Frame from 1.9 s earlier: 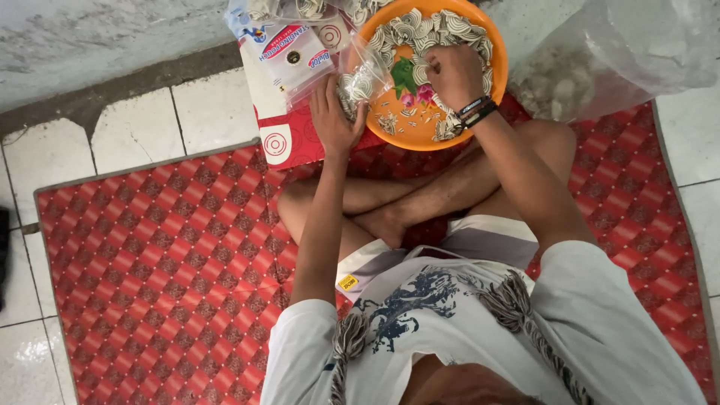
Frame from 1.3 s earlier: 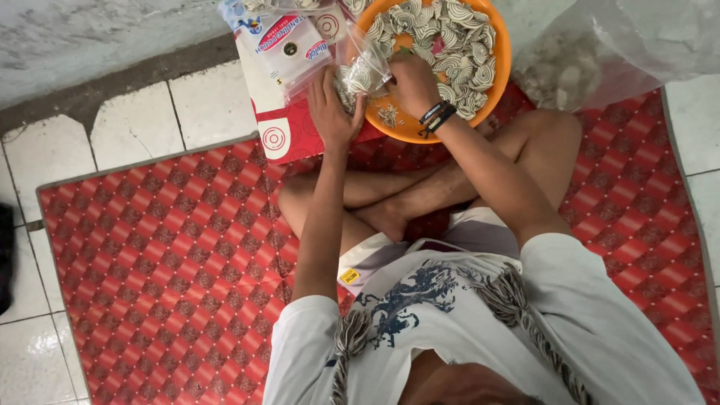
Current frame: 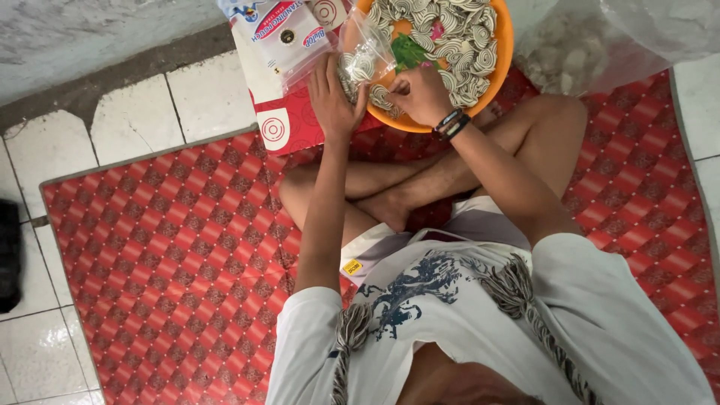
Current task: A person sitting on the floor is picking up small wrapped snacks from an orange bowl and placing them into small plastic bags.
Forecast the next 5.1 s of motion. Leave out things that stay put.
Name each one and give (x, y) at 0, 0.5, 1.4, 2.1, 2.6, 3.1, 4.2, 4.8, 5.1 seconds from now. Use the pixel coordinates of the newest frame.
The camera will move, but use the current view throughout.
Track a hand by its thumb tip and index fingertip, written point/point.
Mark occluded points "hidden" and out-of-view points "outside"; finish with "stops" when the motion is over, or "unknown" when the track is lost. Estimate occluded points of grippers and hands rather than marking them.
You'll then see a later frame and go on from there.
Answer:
striped spiral snack piece: (382, 98) (401, 59) (382, 35) (373, 52) hidden hidden hidden hidden hidden
right hand: (381, 95)/(388, 94) (409, 64)/(411, 60) (394, 29)/(393, 31) (401, 31)/(393, 20) (384, 59)/(379, 75) (417, 74)/(399, 39) (422, 91)/(425, 76) (418, 108)/(421, 93) (418, 101)/(420, 88)

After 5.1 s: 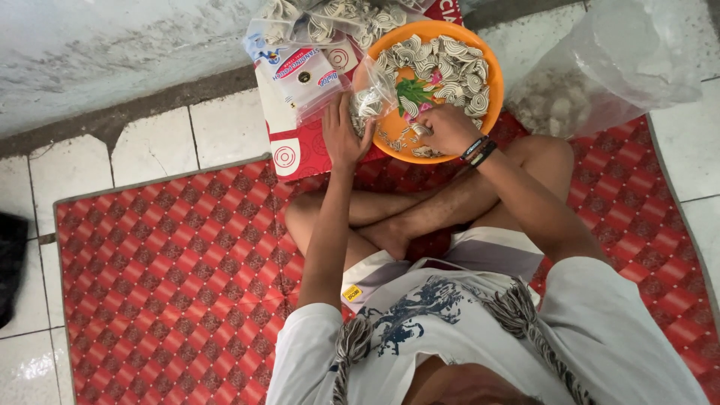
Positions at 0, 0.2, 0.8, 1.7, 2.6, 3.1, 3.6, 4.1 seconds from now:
striped spiral snack piece: (421, 129) (422, 126) (421, 127) (383, 71) (374, 96) hidden hidden hidden
right hand: (420, 136)/(421, 125) (424, 134)/(419, 121) (425, 133)/(418, 120) (388, 83)/(389, 65) (383, 88)/(379, 85) (375, 100)/(378, 81) (364, 120)/(363, 86) (367, 123)/(375, 93)

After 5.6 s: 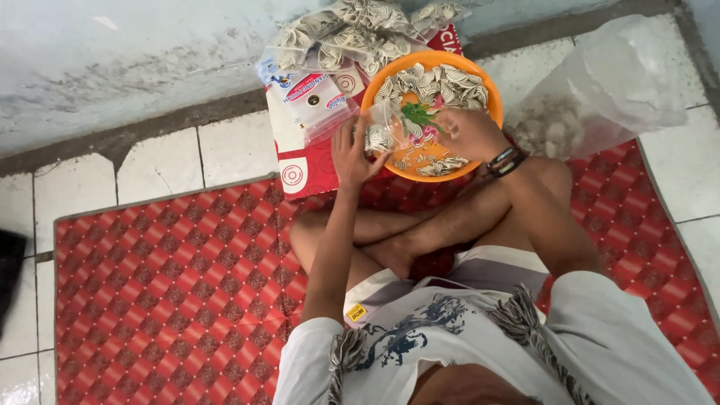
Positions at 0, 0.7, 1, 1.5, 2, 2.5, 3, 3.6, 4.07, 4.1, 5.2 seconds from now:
striped spiral snack piece: hidden hidden hidden hidden (432, 157) (434, 142) (433, 116) (395, 128) (389, 134) (390, 134) hidden
right hand: (437, 133)/(438, 121) (427, 162)/(426, 156) (430, 160)/(430, 156) (429, 166)/(430, 157) (429, 164)/(430, 155) (427, 149)/(429, 140) (431, 113)/(434, 100) (400, 120)/(401, 113) (395, 123)/(394, 119) (395, 123)/(393, 119) (391, 116)/(388, 108)

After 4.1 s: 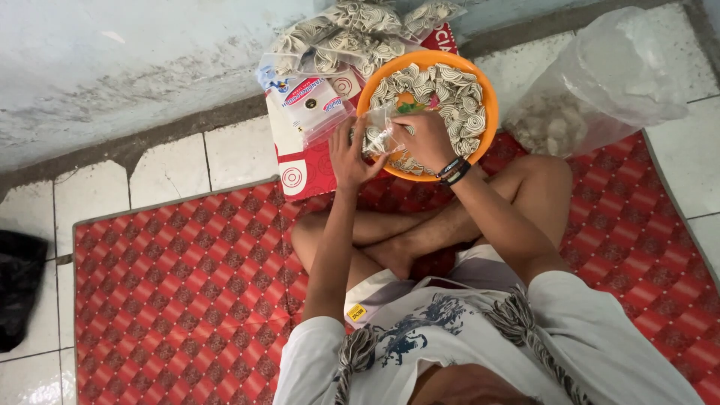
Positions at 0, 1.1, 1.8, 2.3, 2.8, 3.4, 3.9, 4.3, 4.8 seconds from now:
right hand: (391, 123)/(389, 120) (386, 116)/(383, 109) (384, 127)/(379, 124) (387, 127)/(375, 126) (405, 118)/(395, 116) (407, 166)/(409, 151) (409, 158)/(412, 150) (416, 149)/(417, 141) (418, 139)/(417, 125)

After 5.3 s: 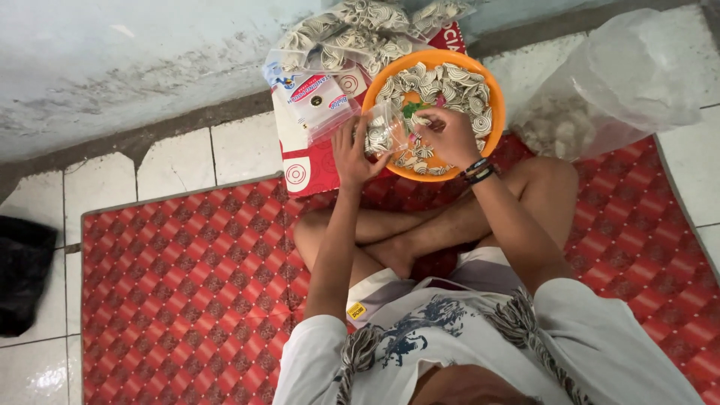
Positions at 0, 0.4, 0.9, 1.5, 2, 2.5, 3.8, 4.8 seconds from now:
striped spiral snack piece: (421, 119) (404, 118) (391, 134) hidden hidden hidden hidden hidden
right hand: (415, 124)/(416, 112) (403, 125)/(402, 110) (394, 128)/(391, 121) (385, 126)/(406, 151) (379, 153)/(383, 136) (380, 155)/(383, 134) (415, 158)/(414, 156) (418, 159)/(419, 154)

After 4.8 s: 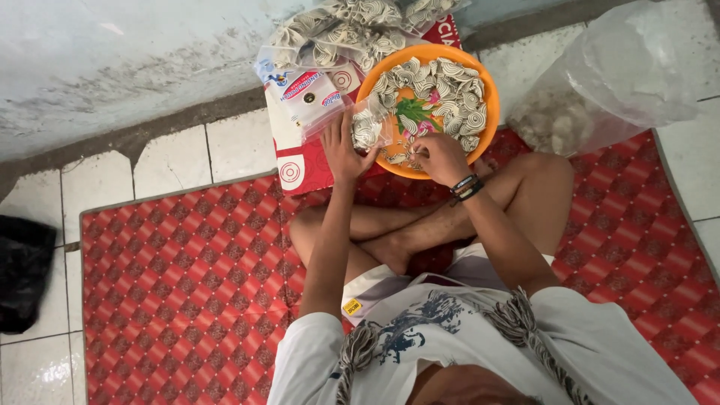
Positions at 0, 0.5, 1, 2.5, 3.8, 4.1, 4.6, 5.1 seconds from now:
striped spiral snack piece: (417, 153) (403, 120) (385, 119) hidden hidden hidden hidden hidden
right hand: (411, 155)/(413, 150) (401, 116)/(408, 107) (384, 110)/(389, 109) (376, 155)/(378, 142) (416, 144)/(421, 127) (415, 160)/(409, 146) (403, 153)/(407, 135) (403, 157)/(402, 152)

